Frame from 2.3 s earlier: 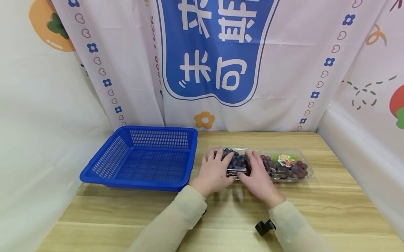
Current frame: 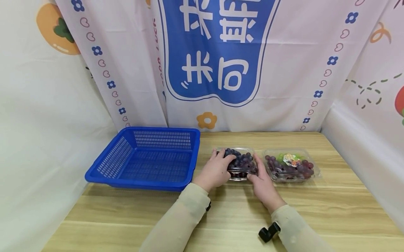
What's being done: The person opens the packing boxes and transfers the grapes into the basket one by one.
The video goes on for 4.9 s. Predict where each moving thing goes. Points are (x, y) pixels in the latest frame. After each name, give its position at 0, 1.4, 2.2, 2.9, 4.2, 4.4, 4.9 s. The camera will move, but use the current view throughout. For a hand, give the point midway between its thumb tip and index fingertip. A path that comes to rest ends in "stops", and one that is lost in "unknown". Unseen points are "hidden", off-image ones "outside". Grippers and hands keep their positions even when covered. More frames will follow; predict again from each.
left hand: (225, 163) (216, 159) (219, 143) (235, 163) stops

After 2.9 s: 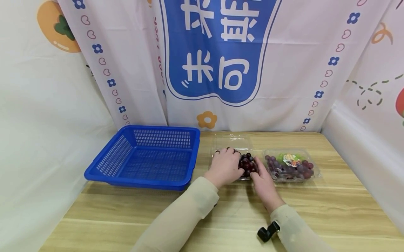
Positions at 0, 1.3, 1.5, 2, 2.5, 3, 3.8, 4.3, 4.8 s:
bunch of dark red grapes: (240, 169) (238, 169) (238, 169) (239, 168) (239, 168) (239, 168) (239, 161) (237, 156) (231, 145)
left hand: (235, 163) (236, 168) (236, 167) (236, 165) (236, 169) (236, 166) (232, 156) (231, 150) (223, 136)

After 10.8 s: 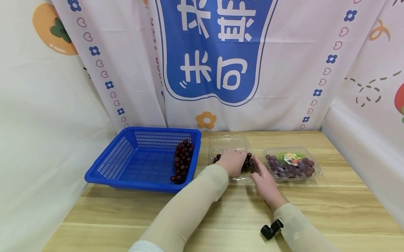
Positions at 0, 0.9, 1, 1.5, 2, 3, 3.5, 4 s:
bunch of black grapes: (234, 161) (234, 163) (234, 163) (237, 160) (245, 149) (186, 124) (165, 139) (162, 155)
left hand: (237, 162) (239, 166) (238, 166) (240, 160) (245, 134) (183, 98) (167, 120) (162, 138)

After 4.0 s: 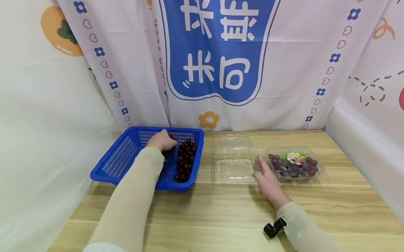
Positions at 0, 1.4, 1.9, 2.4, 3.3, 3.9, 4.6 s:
bunch of black grapes: (165, 154) (172, 160) stops
left hand: (165, 137) (173, 138) (198, 128) (233, 134) (285, 158) (283, 167) (281, 166)
right hand: (250, 162) (249, 161) (249, 160) (250, 159) (320, 143) (303, 162) (301, 163)

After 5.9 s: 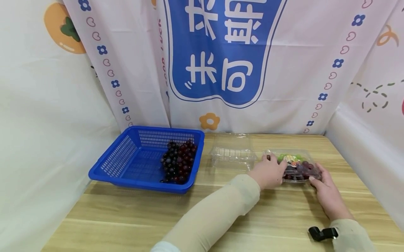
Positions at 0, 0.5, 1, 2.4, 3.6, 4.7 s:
left hand: (279, 169) (279, 170) (282, 165) (274, 152) (287, 162) (291, 173)
right hand: (309, 168) (311, 170) (314, 169) (300, 168) stops

